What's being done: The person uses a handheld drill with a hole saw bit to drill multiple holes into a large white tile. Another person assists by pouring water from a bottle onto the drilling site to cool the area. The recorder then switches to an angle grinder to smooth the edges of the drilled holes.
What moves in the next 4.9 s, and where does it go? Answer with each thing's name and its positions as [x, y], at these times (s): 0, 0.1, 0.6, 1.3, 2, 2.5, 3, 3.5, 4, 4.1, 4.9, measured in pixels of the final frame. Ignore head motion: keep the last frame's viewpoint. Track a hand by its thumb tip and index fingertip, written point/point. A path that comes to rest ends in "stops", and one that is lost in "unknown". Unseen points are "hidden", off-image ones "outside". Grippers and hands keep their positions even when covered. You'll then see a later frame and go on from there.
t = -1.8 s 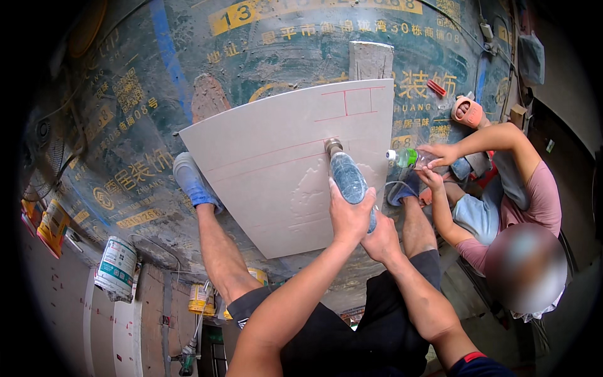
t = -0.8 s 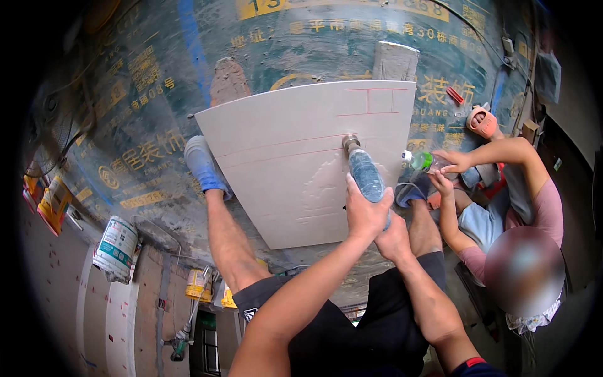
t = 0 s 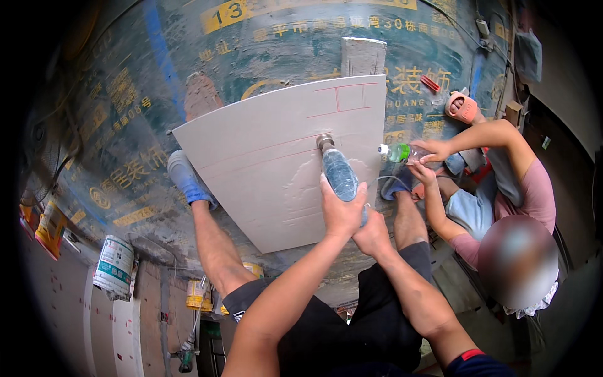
left hand: [363, 186]/[326, 172] [365, 186]/[325, 173] [364, 187]/[328, 173] [364, 188]/[327, 173] [356, 185]/[329, 174] [352, 185]/[325, 172] [353, 185]/[327, 172] [352, 182]/[333, 173] [347, 175]/[324, 173] [343, 173]/[319, 171] [338, 174]/[312, 170]

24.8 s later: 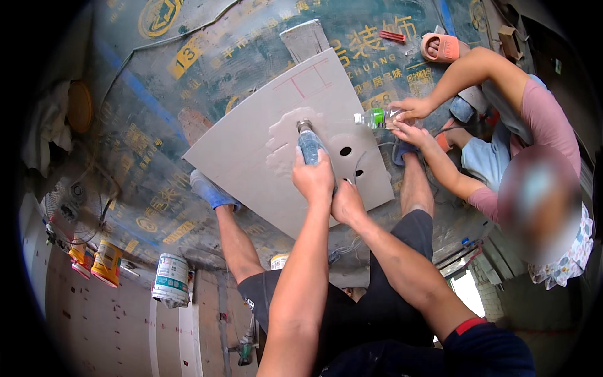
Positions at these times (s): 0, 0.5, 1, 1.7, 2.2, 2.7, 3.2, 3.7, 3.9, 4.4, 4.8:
left hand: [320, 149]/[298, 147] [323, 154]/[299, 151] [329, 155]/[302, 150] [327, 159]/[302, 154] [328, 161]/[302, 155] [326, 161]/[301, 156] [324, 160]/[300, 155] [320, 154]/[298, 154] [319, 149]/[297, 150] stops

